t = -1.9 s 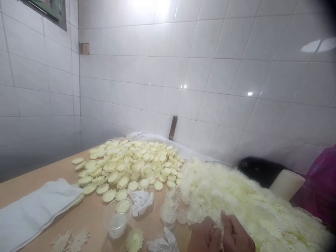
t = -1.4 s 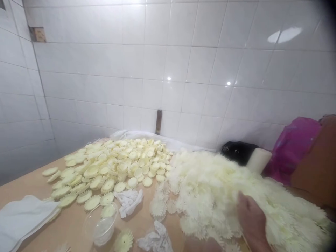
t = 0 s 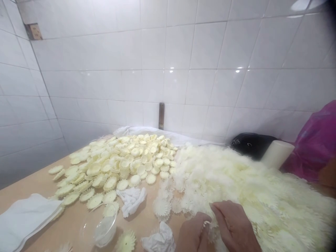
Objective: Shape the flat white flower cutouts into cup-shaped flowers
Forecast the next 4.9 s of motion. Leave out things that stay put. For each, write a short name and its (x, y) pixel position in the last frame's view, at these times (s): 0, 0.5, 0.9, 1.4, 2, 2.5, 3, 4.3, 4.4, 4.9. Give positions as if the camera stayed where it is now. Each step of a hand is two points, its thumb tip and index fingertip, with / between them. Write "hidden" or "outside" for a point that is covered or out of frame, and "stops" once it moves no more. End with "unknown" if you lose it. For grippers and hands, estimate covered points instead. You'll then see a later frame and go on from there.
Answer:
stack of pale flower cutouts: (207, 224) (200, 219) (202, 223) (202, 220) (207, 221) (207, 229) (210, 227) (186, 203) (185, 202) (193, 213)
thin white flower cutout: hidden hidden hidden hidden hidden (209, 213) (215, 215) (200, 208) (204, 205) hidden
left hand: (208, 228)/(211, 227) (209, 212)/(211, 227) (211, 218)/(210, 224) (207, 210)/(207, 225) (209, 215)/(208, 223) (207, 214)/(200, 222) (219, 226)/(219, 238) (199, 203)/(195, 209) (197, 200)/(193, 207) (201, 212)/(200, 213)
right hand: (215, 209)/(213, 213) (209, 216)/(206, 218) (216, 209)/(213, 216) (207, 219)/(205, 216) (213, 209)/(218, 225) (209, 214)/(211, 221) (216, 205)/(221, 223) (204, 201)/(210, 213) (208, 199)/(212, 209) (216, 206)/(213, 209)

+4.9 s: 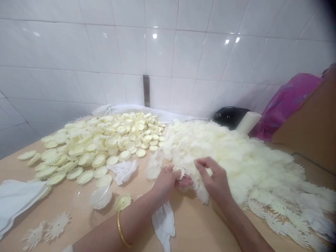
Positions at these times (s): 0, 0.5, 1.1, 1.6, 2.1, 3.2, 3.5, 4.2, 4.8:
stack of pale flower cutouts: (179, 173) (180, 176) (187, 178) (184, 178) (183, 177) (181, 178) (182, 178) (179, 177) (180, 181)
thin white flower cutout: hidden hidden hidden hidden (185, 166) (197, 161) (190, 166) hidden hidden
left hand: (186, 171)/(185, 172) (186, 169)/(184, 179) (190, 174)/(188, 178) (188, 169)/(189, 179) (187, 171)/(185, 178) (186, 178)/(185, 175) (185, 168)/(186, 173) (184, 180)/(183, 170) (188, 174)/(186, 180)
right hand: (197, 164)/(195, 167) (185, 176)/(186, 173) (189, 170)/(192, 176) (190, 169)/(191, 178) (191, 166)/(190, 167) (196, 159)/(201, 167) (189, 170)/(197, 176) (201, 169)/(192, 165) (186, 180)/(182, 177)

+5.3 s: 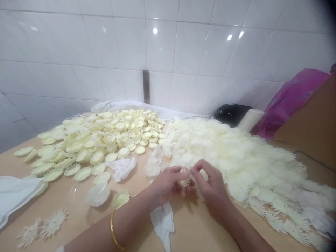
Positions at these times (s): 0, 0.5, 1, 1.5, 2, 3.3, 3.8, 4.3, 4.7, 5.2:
stack of pale flower cutouts: (185, 178) (184, 182) (194, 182) (187, 179) (182, 176) (192, 180) (191, 184) (178, 173) (173, 169) (176, 171)
thin white flower cutout: hidden (194, 167) (198, 166) (222, 157) hidden hidden hidden hidden hidden hidden
thin white flower cutout: hidden hidden hidden hidden hidden (194, 169) (230, 158) hidden hidden hidden
left hand: (191, 172)/(193, 176) (193, 175)/(190, 183) (196, 175)/(194, 190) (195, 180)/(191, 193) (188, 170)/(185, 181) (194, 176)/(189, 182) (196, 181)/(192, 187) (183, 163)/(182, 169) (179, 162)/(177, 163) (183, 165)/(181, 173)
right hand: (193, 170)/(195, 178) (198, 162)/(197, 166) (204, 160)/(204, 171) (224, 151)/(221, 163) (191, 170)/(192, 172) (197, 163)/(202, 176) (231, 152)/(228, 163) (182, 158)/(188, 168) (193, 158)/(192, 163) (194, 159)/(190, 157)

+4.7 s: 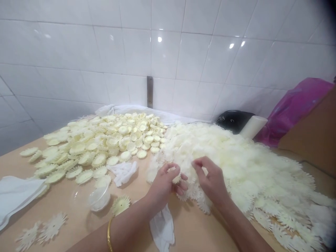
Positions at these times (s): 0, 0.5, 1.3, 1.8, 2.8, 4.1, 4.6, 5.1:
stack of pale flower cutouts: (175, 175) (178, 178) (186, 179) (181, 181) (187, 186) (181, 183) (181, 182) (178, 182)
thin white flower cutout: hidden hidden hidden hidden (185, 174) (191, 172) (196, 163) hidden
left hand: (180, 168)/(178, 169) (185, 172)/(182, 180) (187, 172)/(187, 183) (187, 181)/(184, 184) (191, 177)/(188, 185) (189, 176)/(184, 181) (188, 180)/(188, 181) (185, 171)/(183, 184)
right hand: (195, 164)/(194, 170) (196, 166)/(192, 164) (190, 167)/(194, 178) (191, 169)/(188, 166) (190, 168)/(191, 178) (190, 170)/(196, 179) (200, 163)/(199, 167) (183, 180)/(183, 177)

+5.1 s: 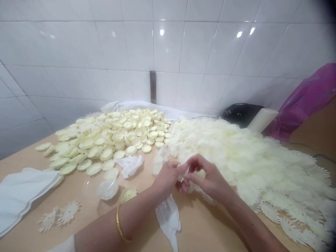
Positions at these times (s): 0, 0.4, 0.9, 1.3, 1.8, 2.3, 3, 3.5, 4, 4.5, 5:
stack of pale flower cutouts: (183, 174) (184, 178) (185, 175) (190, 173) (188, 173) (184, 170) (191, 173) (193, 179) (192, 179) (190, 178) (185, 175)
thin white flower cutout: hidden hidden (190, 164) (198, 158) (202, 156) hidden hidden hidden hidden hidden hidden
thin white flower cutout: hidden hidden hidden hidden hidden hidden hidden (190, 168) (212, 151) hidden hidden
left hand: (190, 163)/(188, 176) (186, 158)/(191, 177) (193, 169)/(192, 176) (201, 172)/(198, 181) (194, 169)/(191, 182) (187, 163)/(186, 182) (188, 163)/(188, 180) (196, 175)/(188, 180) (198, 175)/(194, 180) (195, 175)/(186, 181) (190, 164)/(185, 178)
right hand: (188, 172)/(188, 169) (187, 169)/(188, 173) (190, 165)/(194, 172) (211, 149)/(212, 160) (205, 155)/(203, 159) (187, 172)/(189, 170) (193, 162)/(198, 173) (194, 162)/(199, 172) (216, 152)/(212, 152) (203, 158)/(198, 157) (187, 173)/(186, 169)

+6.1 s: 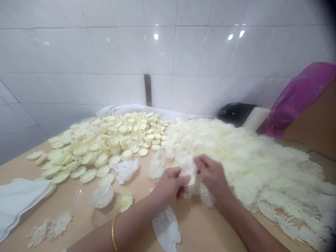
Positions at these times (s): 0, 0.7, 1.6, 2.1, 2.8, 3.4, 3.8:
stack of pale flower cutouts: (187, 177) (177, 172) (184, 177) (185, 175) (179, 171) (177, 173) (181, 176)
thin white flower cutout: hidden hidden hidden (191, 164) (205, 154) hidden hidden
left hand: (193, 180)/(184, 184) (185, 167)/(176, 179) (189, 173)/(185, 180) (192, 173)/(186, 184) (188, 170)/(181, 179) (186, 166)/(179, 179) (182, 162)/(177, 180)
right hand: (201, 158)/(199, 167) (193, 163)/(191, 167) (196, 158)/(195, 166) (196, 159)/(200, 170) (208, 153)/(207, 153) (182, 174)/(184, 174) (183, 170)/(185, 169)

